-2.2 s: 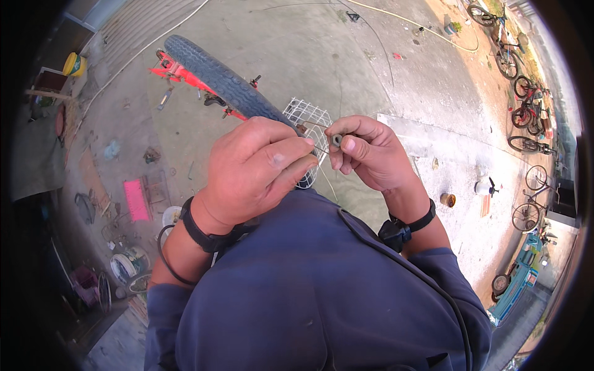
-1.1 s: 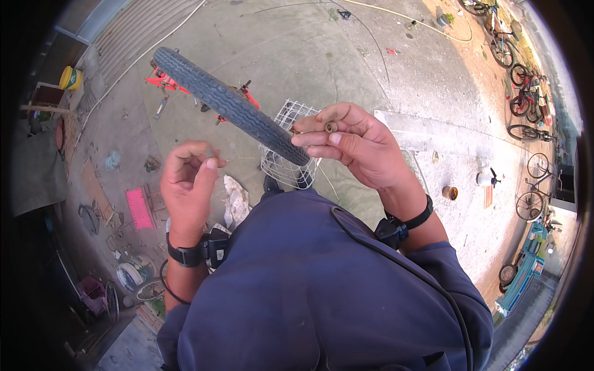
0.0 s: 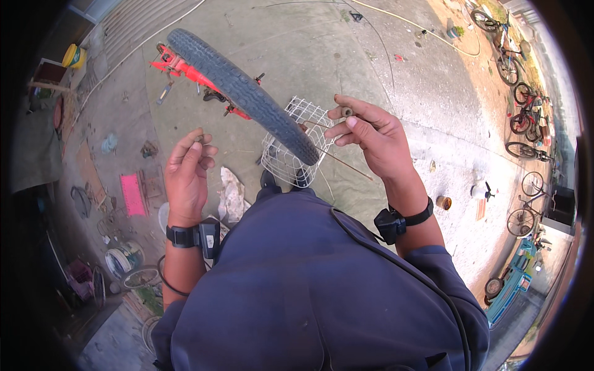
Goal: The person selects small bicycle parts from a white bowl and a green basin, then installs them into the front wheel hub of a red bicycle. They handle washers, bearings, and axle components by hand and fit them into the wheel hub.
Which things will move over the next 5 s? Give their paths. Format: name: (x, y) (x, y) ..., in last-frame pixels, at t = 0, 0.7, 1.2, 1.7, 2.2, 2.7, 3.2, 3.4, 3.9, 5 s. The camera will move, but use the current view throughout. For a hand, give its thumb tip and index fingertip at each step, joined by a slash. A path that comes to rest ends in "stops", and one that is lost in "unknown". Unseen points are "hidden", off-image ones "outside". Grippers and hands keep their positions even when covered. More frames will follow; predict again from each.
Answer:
small metal axle nut: (347, 112) (347, 105) (338, 108) (334, 109) (332, 105) (311, 93) (275, 77) (271, 80) stops
small metal axle nut: (201, 139) (209, 145) (212, 147) (201, 144) (201, 140) (212, 144) (217, 130) (224, 123) (227, 121) (230, 121)
left hand: (197, 146)/(198, 130) (210, 153)/(205, 144) (213, 155)/(207, 145) (197, 151)/(199, 136) (195, 148)/(198, 139) (209, 148)/(210, 137) (213, 133)/(218, 129) (217, 127)/(221, 122) (221, 123)/(227, 122) (222, 121)/(232, 126)
right hand: (350, 118)/(336, 98) (351, 111)/(344, 97) (341, 112)/(334, 100) (337, 110)/(330, 100) (335, 108)/(330, 98) (314, 94)/(310, 89) (278, 78)/(275, 76) (273, 79)/(269, 76) stops

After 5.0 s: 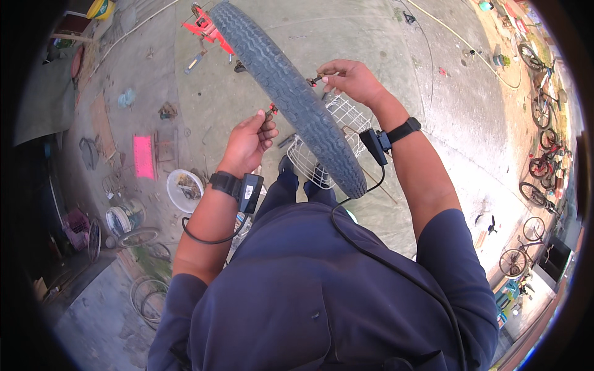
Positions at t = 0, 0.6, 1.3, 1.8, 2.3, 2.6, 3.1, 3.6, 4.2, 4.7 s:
left hand: (259, 112)/(269, 119) (259, 111)/(268, 117) (260, 112)/(267, 117) (260, 113)/(266, 109) (255, 106)/(266, 114) (272, 112)/(276, 115) (271, 112)/(277, 116) (274, 114)/(279, 118) (273, 110)/(281, 116) (271, 109)/(280, 116)
right hand: (325, 79)/(319, 73) (321, 78)/(318, 74) (313, 67)/(324, 84) (320, 69)/(319, 77) (321, 67)/(324, 79) (318, 69)/(324, 83) (321, 77)/(325, 85) stops

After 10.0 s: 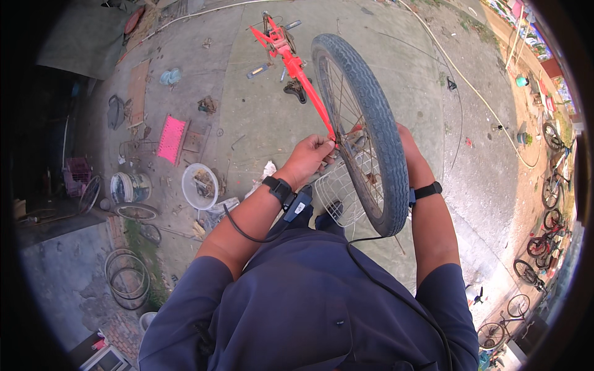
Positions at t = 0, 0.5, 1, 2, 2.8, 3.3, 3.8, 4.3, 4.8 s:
left hand: (329, 140)/(332, 148) (330, 141)/(332, 151) (330, 138)/(331, 148) (329, 140)/(330, 148) (325, 138)/(330, 147) (327, 139)/(330, 148) (322, 140)/(325, 145) stops

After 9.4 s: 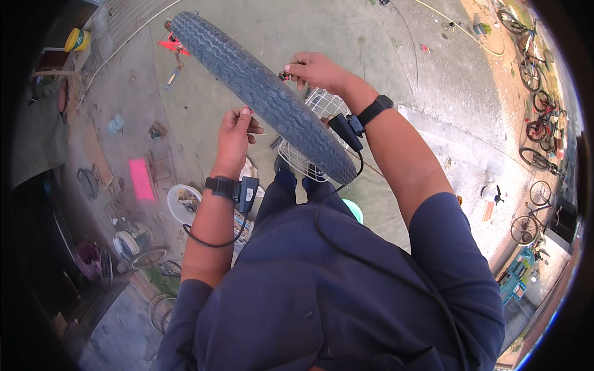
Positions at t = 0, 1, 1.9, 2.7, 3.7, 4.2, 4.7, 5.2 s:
small metal axle nut: (247, 110) (251, 108) (257, 108) (258, 110) (262, 102) (261, 106) stops
left hand: (244, 109)/(250, 114) (245, 109)/(253, 113) (253, 108)/(260, 111) (254, 109)/(257, 108) (260, 105)/(263, 109) (257, 105)/(262, 107) (258, 106)/(263, 109) (258, 106)/(263, 112)
right hand: (284, 69)/(288, 75) (289, 62)/(292, 68) (293, 64)/(294, 69) (293, 65)/(292, 66) (287, 63)/(287, 67) (292, 65)/(290, 66) (295, 66)/(290, 64) (299, 66)/(293, 61)

